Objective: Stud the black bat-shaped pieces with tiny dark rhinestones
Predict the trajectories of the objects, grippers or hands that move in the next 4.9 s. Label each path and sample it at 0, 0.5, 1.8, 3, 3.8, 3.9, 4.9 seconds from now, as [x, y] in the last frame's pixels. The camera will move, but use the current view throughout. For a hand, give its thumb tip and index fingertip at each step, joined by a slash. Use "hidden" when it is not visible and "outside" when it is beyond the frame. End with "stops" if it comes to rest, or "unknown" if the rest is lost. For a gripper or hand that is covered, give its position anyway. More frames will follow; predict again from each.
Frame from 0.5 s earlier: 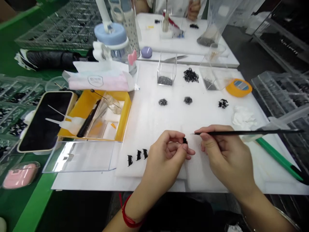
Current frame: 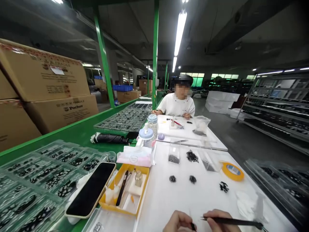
black tweezers: [243, 223] [235, 222] [242, 216] [242, 216] [245, 217] [248, 222] [242, 221]
black bat-shaped piece: [198, 229] [195, 230] [205, 228] [203, 225] [203, 224] [202, 223] [204, 226]

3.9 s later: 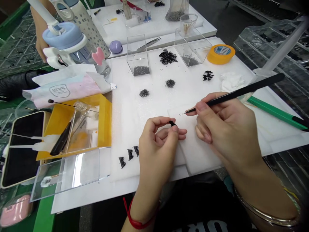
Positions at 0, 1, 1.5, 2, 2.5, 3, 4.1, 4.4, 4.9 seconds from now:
black tweezers: [235, 94] [228, 97] [229, 97] [223, 98] [220, 102] [179, 43] [162, 66] [161, 66] [165, 61]
black bat-shaped piece: [172, 123] [175, 124] [175, 125] [176, 125] [175, 130] [169, 133] [173, 131] [172, 130] [168, 130]
left hand: [179, 125]/[172, 122] [180, 127]/[171, 128] [180, 128]/[170, 128] [181, 127]/[170, 130] [177, 130]/[167, 131] [174, 133]/[172, 131] [175, 132]/[177, 129] [175, 131]/[176, 126] [171, 130]/[172, 127]
right hand: [196, 104]/[199, 105] [188, 113]/[192, 112] [189, 113]/[193, 110] [188, 114]/[189, 112] [186, 119]/[188, 116] [146, 77]/[154, 78] [146, 82]/[152, 81] [145, 81]/[151, 81] [145, 80]/[149, 82]

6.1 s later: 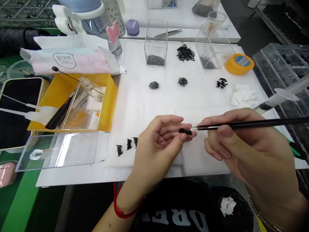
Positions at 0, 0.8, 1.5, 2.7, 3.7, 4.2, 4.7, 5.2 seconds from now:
black tweezers: [251, 124] [251, 105] [241, 103] [234, 102] [236, 103] [239, 104] [239, 105] [236, 104]
left hand: [193, 135]/[184, 123] [187, 131]/[184, 124] [187, 131]/[187, 126] [187, 135]/[192, 129] [186, 136]/[192, 130] [188, 136]/[190, 130] [190, 135]/[189, 130] [187, 137]/[189, 131]
right hand: [219, 127]/[218, 124] [206, 121]/[209, 120] [207, 118]/[210, 117] [205, 120]/[207, 117] [207, 120]/[208, 116] [208, 121]/[211, 118] [208, 121]/[210, 118] [208, 119]/[208, 116]

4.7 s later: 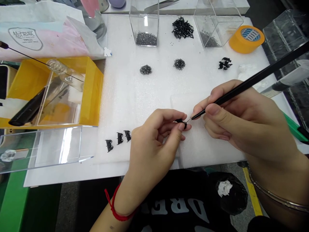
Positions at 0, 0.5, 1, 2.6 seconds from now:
black tweezers: [248, 84] [244, 83] [240, 86] [228, 98]
black bat-shaped piece: [182, 123] [181, 124] [181, 125] [171, 129]
left hand: [186, 125]/[185, 120] [184, 128]/[186, 121] [182, 127]/[186, 120] [178, 125]/[171, 126]
right hand: [207, 107]/[210, 103] [207, 105]/[208, 101] [208, 106]/[207, 104] [205, 104]/[194, 111]

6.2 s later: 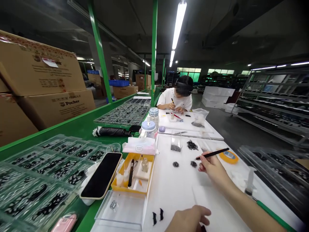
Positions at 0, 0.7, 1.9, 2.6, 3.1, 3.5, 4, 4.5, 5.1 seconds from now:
black tweezers: [212, 154] [214, 157] [217, 158] [207, 162] [212, 165] stops
black bat-shaped piece: [203, 228] [210, 216] [209, 214] [194, 195] [199, 195] [200, 196] stops
left hand: outside/[210, 220] [219, 227]/[215, 218] [218, 222]/[214, 214] [200, 196]/[196, 192] [204, 197]/[201, 191] [206, 198]/[204, 192] [206, 200]/[204, 193] stops
right hand: [199, 154]/[198, 154] [201, 158]/[201, 158] [204, 158]/[204, 158] [200, 169]/[202, 170] [206, 179]/[207, 179] [206, 177]/[206, 178] [204, 176]/[204, 178] [204, 178]/[203, 179] [204, 180]/[205, 180]

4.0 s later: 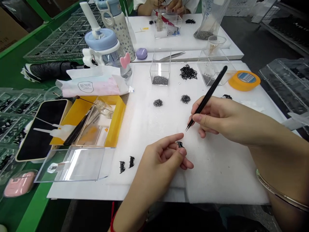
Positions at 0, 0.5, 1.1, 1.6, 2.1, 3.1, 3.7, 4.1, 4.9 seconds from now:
black tweezers: [208, 97] [207, 97] [208, 97] [208, 96] [207, 97] [197, 105] [197, 104] [197, 104] [193, 105]
black bat-shaped piece: [180, 144] [180, 144] [181, 144] [181, 144] [181, 144] [184, 144] [184, 144] [184, 144] [173, 140]
left hand: [187, 146]/[186, 136] [187, 146]/[187, 135] [189, 147]/[189, 136] [189, 147]/[189, 136] [189, 147]/[186, 138] [189, 148]/[183, 140] [189, 148]/[183, 141] [191, 149]/[182, 142] [179, 142]/[168, 136]
right hand: [190, 117]/[191, 119] [189, 119]/[188, 121] [190, 121]/[190, 123] [190, 121]/[188, 121] [188, 121]/[188, 123] [185, 124]/[188, 126] [185, 125]/[187, 125] [184, 124]/[186, 127] [184, 112]/[182, 118]

